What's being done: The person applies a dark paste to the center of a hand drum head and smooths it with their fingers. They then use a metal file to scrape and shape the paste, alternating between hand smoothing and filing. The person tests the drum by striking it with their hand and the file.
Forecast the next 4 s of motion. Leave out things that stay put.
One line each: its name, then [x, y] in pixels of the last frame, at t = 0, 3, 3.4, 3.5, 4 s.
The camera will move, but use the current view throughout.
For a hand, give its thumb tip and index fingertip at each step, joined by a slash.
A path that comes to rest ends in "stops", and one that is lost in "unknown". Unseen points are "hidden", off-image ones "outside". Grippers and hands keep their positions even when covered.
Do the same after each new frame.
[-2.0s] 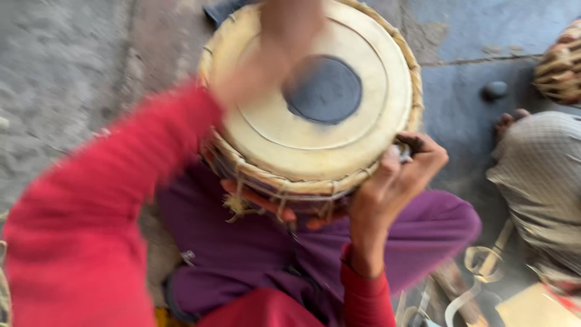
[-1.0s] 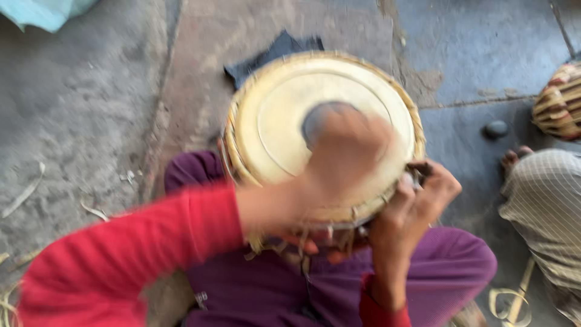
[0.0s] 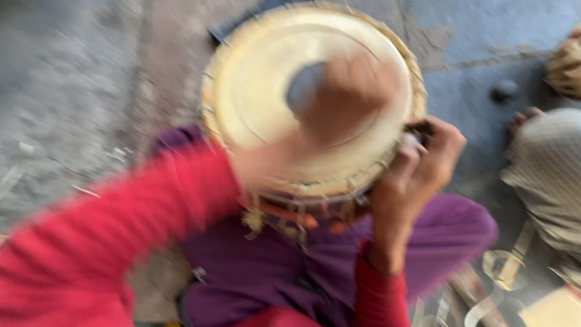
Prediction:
hand drum with black center: [313, 107] [314, 111] [325, 130] [324, 131] [319, 98]
left hand: [347, 81]/[350, 72] [321, 41]/[324, 34] [328, 66]/[332, 61] [327, 83]/[333, 78] [324, 170]/[289, 108]
right hand: [402, 140]/[406, 130] [387, 166]/[398, 165] [401, 192]/[409, 185] [403, 196]/[411, 187] [360, 159]/[407, 122]

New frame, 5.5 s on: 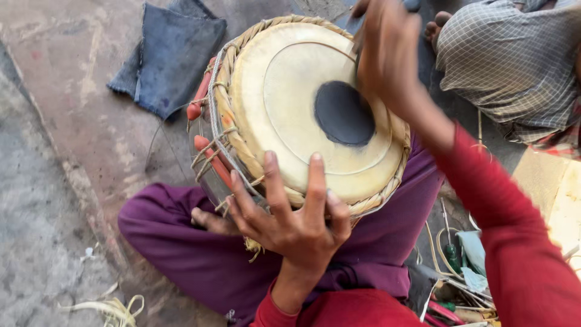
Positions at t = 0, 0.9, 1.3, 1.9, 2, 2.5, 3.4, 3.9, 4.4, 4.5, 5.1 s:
hand drum with black center: [307, 123] [311, 112] [310, 114] [314, 113] [314, 114] [310, 114] [317, 112] [307, 110] stops
left hand: [331, 194]/[315, 155] [337, 193]/[319, 156] [345, 189]/[328, 153] [343, 188]/[329, 151] [341, 186]/[326, 151] [341, 188]/[319, 155] [341, 187]/[316, 153] [332, 196]/[291, 163] [331, 191]/[286, 157] [334, 190]/[290, 157] [339, 187]/[302, 156]
right hand: [357, 59]/[349, 41] [360, 64]/[354, 61] [366, 63]/[361, 64] [369, 47]/[364, 48] [370, 46]/[364, 48] [363, 61]/[358, 60] [360, 72]/[354, 68] [345, 105]/[339, 99] [359, 88]/[354, 81] [353, 99]/[348, 92] [356, 85]/[350, 76]

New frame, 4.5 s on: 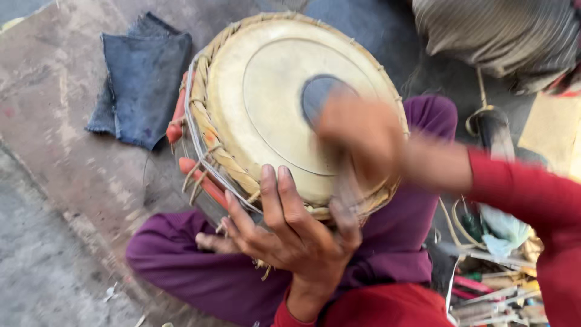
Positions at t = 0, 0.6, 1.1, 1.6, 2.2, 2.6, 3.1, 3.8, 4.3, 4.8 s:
hand drum with black center: [292, 123] [291, 120] [294, 118] [301, 117] [288, 118] [296, 118] [289, 117] [291, 119] [290, 121] [262, 164]
smooth dark polishing stone: hidden hidden [337, 150] [342, 142] [348, 134] [353, 137] [361, 141] hidden hidden [251, 85]
left hand: [332, 203]/[278, 177] [337, 198]/[291, 173] [335, 195]/[293, 183] [340, 187]/[307, 194] [338, 189]/[294, 197] [335, 196]/[296, 206] [339, 196]/[303, 201] [341, 179]/[308, 191] [332, 193]/[296, 219] [267, 262]/[216, 286]
right hand: [339, 90]/[332, 82] [339, 74]/[331, 65] [339, 91]/[331, 82] [350, 61]/[342, 52] [360, 87]/[352, 78] [359, 81]/[351, 71] [365, 51]/[359, 51] [354, 46]/[342, 47] [321, 64]/[314, 58] [248, 87]/[237, 62]

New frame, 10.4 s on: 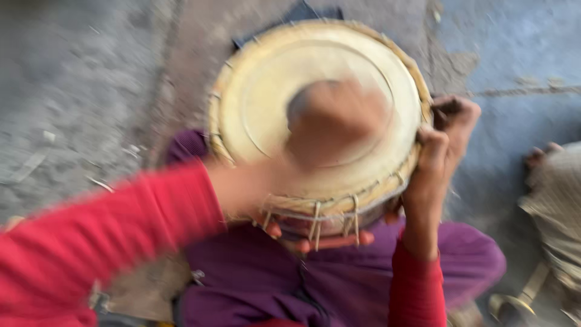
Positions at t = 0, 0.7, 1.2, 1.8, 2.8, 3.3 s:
hand drum with black center: [320, 127] [365, 152] [363, 167] [343, 118] [347, 127] [370, 156]
thin metal file: hidden hidden hidden [463, 170] [481, 172] hidden
right hand: [433, 131]/[440, 115] [486, 103]/[489, 73] [547, 162]/[511, 131] [433, 199]/[474, 157] [474, 180]/[503, 142] [493, 199]/[519, 156]

